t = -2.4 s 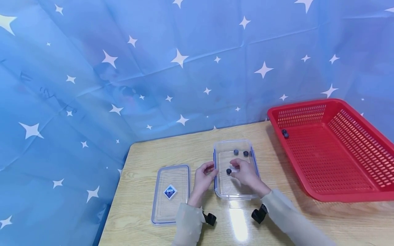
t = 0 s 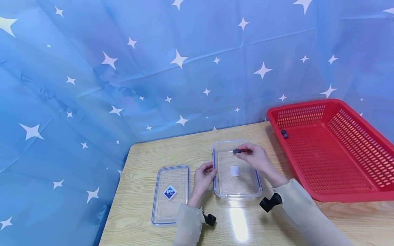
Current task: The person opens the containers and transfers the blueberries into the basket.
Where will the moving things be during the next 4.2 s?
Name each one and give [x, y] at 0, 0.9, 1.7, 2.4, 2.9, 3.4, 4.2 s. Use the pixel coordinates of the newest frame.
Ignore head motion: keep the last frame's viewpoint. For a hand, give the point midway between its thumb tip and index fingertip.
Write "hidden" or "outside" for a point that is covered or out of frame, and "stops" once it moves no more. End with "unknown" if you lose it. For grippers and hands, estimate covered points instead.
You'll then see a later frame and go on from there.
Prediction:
dark blueberry: [235, 151] [265, 137] [298, 127] [310, 124] [319, 123] [303, 144] [303, 144]
right hand: [242, 152] [270, 136] [301, 127] unknown

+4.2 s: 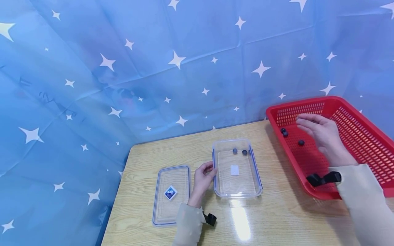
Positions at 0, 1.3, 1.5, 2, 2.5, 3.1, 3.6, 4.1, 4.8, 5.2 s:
right hand: [305, 116] [254, 132] [249, 135] [242, 141] [239, 144] [237, 146] [236, 147] [236, 147] [235, 152] [234, 155]

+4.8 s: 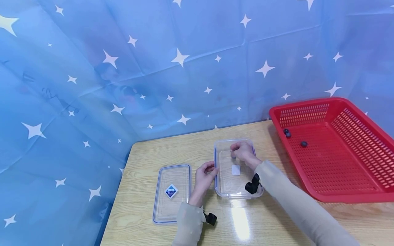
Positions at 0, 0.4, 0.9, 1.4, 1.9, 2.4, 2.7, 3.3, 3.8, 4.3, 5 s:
pale blueberry: [233, 156] [233, 156] [231, 155] [231, 151] [236, 140] [248, 132] [258, 130] [279, 125] [302, 123] [320, 123] [329, 126]
right hand: [237, 152] [236, 155] [235, 154] [235, 147] [241, 136] [254, 127] [263, 124] [285, 119] [307, 117] [327, 116] [337, 120]

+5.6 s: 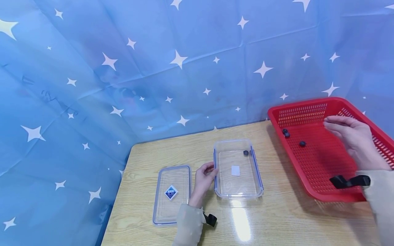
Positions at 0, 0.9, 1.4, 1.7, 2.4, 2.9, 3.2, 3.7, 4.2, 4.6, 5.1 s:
right hand: [331, 118] [291, 125] [271, 131] [260, 136] [246, 143] [242, 143] [244, 144] [244, 145] stops

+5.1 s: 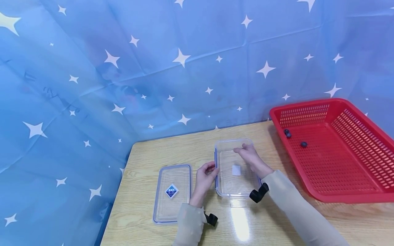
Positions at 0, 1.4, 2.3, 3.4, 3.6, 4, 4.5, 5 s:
dark blueberry: hidden hidden [233, 156] [230, 155] [230, 155] [229, 155] [230, 151] [238, 143]
right hand: [245, 147] [239, 147] [238, 152] [234, 156] [234, 157] [234, 156] [235, 149] [243, 141]

